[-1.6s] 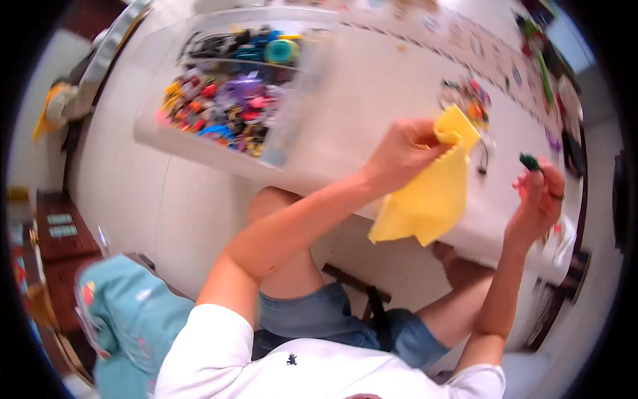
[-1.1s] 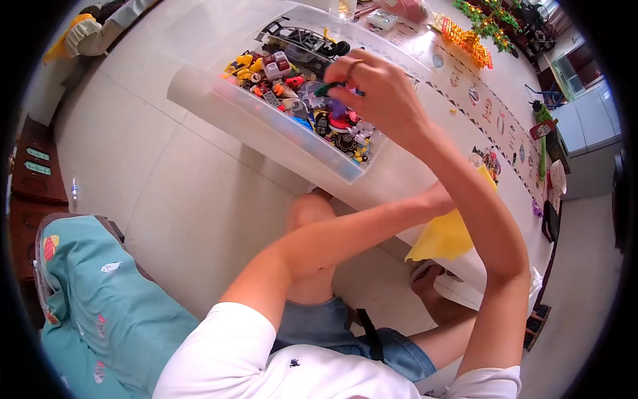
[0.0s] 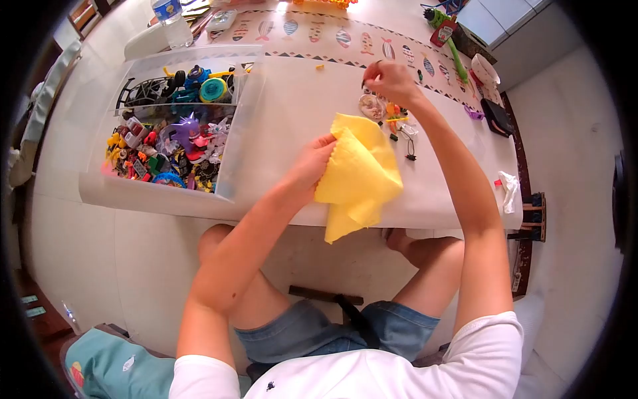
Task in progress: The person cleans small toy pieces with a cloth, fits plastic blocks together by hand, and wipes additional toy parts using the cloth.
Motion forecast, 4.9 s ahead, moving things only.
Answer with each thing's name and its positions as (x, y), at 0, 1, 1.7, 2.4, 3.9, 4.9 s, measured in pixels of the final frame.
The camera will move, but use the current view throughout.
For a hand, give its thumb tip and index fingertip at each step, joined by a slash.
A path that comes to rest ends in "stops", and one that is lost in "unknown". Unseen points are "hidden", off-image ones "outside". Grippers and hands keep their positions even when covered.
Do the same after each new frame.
yellow cloth: (359, 175) (380, 178) (383, 183) (387, 181) (373, 189) (360, 181)
small black toy piece: hidden (387, 155) (395, 162) (400, 165) hidden hidden
left hand: (344, 139)/(356, 139) (382, 155)/(385, 153) (381, 161)/(383, 158) (384, 157)/(388, 152) (389, 156)/(390, 162) (353, 138)/(364, 137)
right hand: (369, 84)/(370, 81) (420, 152)/(424, 145) (406, 164)/(414, 158) (405, 166)/(410, 156) (404, 158)/(406, 153) (373, 63)/(370, 58)

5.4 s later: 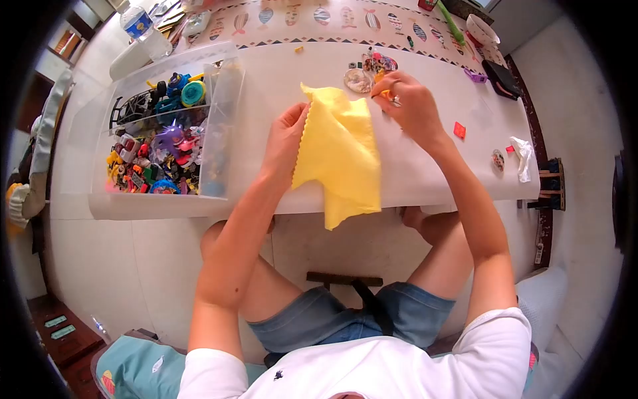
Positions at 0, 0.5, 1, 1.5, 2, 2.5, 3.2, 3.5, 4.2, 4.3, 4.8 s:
yellow cloth: (341, 155) (360, 146) (374, 145) (354, 150) (366, 147) (367, 151) (352, 179) (326, 145) (348, 154) (356, 157) (358, 148)
small dark green brick: (391, 109) (391, 109) (391, 109) (391, 109) (391, 109) (391, 109) (391, 109) (391, 109) (368, 130) (376, 131) (376, 133)
left hand: (314, 110)/(323, 109) (349, 140)/(356, 117) (375, 130)/(372, 113) (364, 132)/(363, 119) (375, 126)/(376, 117) (379, 128)/(382, 122) (350, 123)/(366, 121) (306, 104)/(326, 97) (355, 124)/(361, 119) (369, 137)/(371, 121) (370, 131)/(364, 111)
right hand: (381, 97)/(380, 92) (387, 127)/(383, 117) (407, 130)/(401, 124) (414, 128)/(405, 123) (394, 139)/(397, 122) (395, 133)/(395, 122) (167, 128)/(156, 124) (394, 88)/(395, 82) (375, 128)/(377, 117) (382, 135)/(387, 118) (404, 125)/(404, 117)

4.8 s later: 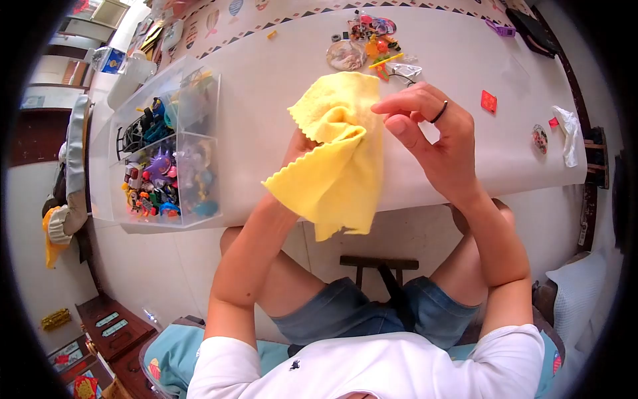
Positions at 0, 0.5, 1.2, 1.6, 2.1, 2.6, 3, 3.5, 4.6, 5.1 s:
yellow cloth: (334, 155) (332, 163) (338, 172) (335, 164) (336, 156) (342, 169) (339, 162) (338, 164) (326, 167) (345, 194)
small dark green brick: (356, 130) (357, 130) (369, 137) (362, 136) (368, 140) (367, 125) (366, 135) (363, 146) (362, 140) hidden
left hand: (340, 133)/(342, 100) (338, 135)/(341, 105) (354, 136)/(356, 130) (348, 137)/(348, 109) (334, 135)/(338, 103) (350, 124)/(360, 117) (349, 132)/(359, 117) (346, 141)/(360, 123) (340, 137)/(352, 119) (331, 141)/(346, 119)
right hand: (383, 121)/(384, 107) (388, 120)/(387, 108) (375, 143)/(379, 131) (371, 148)/(372, 130) (373, 150)/(374, 128) (380, 131)/(381, 121) (377, 142)/(378, 128) (373, 147)/(362, 133) (371, 145)/(356, 128) (142, 205)/(154, 189)

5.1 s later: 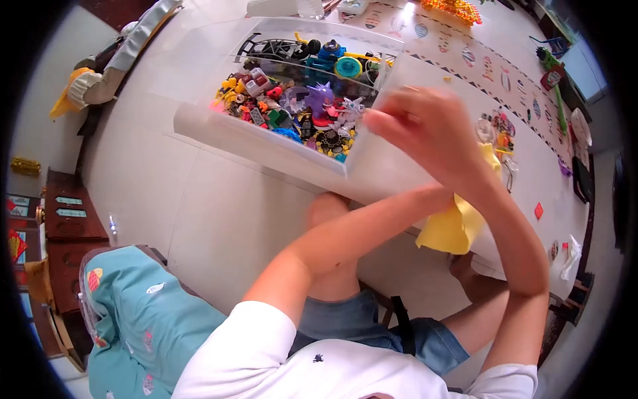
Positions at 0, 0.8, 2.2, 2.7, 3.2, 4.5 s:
yellow cloth: (457, 219) (460, 187) (455, 187) (448, 177) (457, 182) (464, 192)
small gray toy piece: hidden hidden hidden hidden (492, 173) (515, 166)
left hand: (475, 181)/(482, 174) (464, 151)/(475, 155) (463, 151)/(470, 156) (452, 145)/(459, 143) (470, 156)/(473, 156) (482, 159)/(486, 160)
right hand: (376, 119)/(392, 118) (488, 116)/(489, 114) (492, 112)/(493, 110) (488, 155)/(487, 152) (478, 182)/(487, 169) (507, 170)/(513, 161)

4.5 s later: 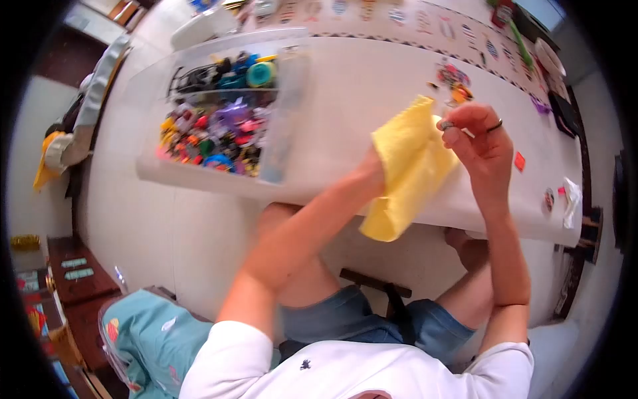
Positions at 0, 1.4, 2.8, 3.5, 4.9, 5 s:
yellow cloth: (409, 168) (353, 115) (396, 156) (382, 159) (335, 175) (335, 169)
small gray toy piece: (445, 126) (541, 148) hidden hidden hidden hidden
left hand: (419, 125)/(429, 124) (332, 94)/(351, 96) (441, 140)/(441, 150) (432, 136)/(426, 146) (391, 181)/(398, 151) (391, 184)/(400, 157)
right hand: (448, 131)/(452, 117) (542, 149)/(541, 146) (459, 149)/(455, 130) (463, 136)/(459, 130) (206, 134)/(206, 132) (205, 140)/(203, 139)

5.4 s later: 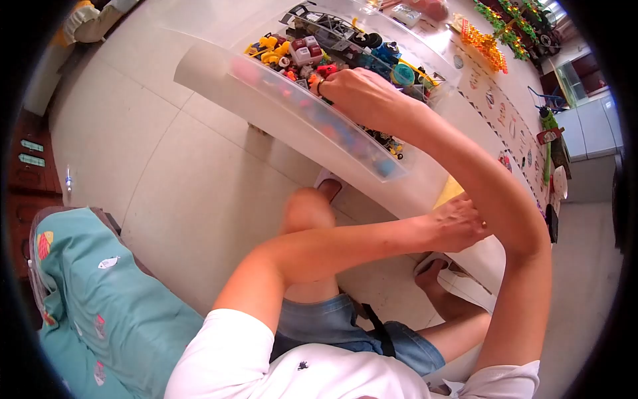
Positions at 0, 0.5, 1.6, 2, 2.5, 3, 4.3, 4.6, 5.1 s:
yellow cloth: (451, 195) (473, 191) (462, 205) stops
green and black block assembly: (355, 82) (405, 59) (490, 224) (489, 231) (495, 229) (491, 235) hidden hidden (334, 103)
left hand: (483, 231)/(496, 221) (481, 238)/(489, 229) (493, 219)/(491, 216) (490, 228)/(489, 222) (490, 237)/(500, 222) (480, 236)/(496, 227) (477, 251)/(479, 247) (443, 260)/(446, 254) (437, 261)/(439, 254)
right hand: (339, 102)/(333, 95) (425, 66)/(423, 54) (495, 238)/(503, 231) (494, 241)/(498, 237) (494, 240)/(506, 233) (496, 241)/(507, 235) (405, 110)/(401, 107) (353, 107)/(349, 97) (358, 87)/(352, 86)

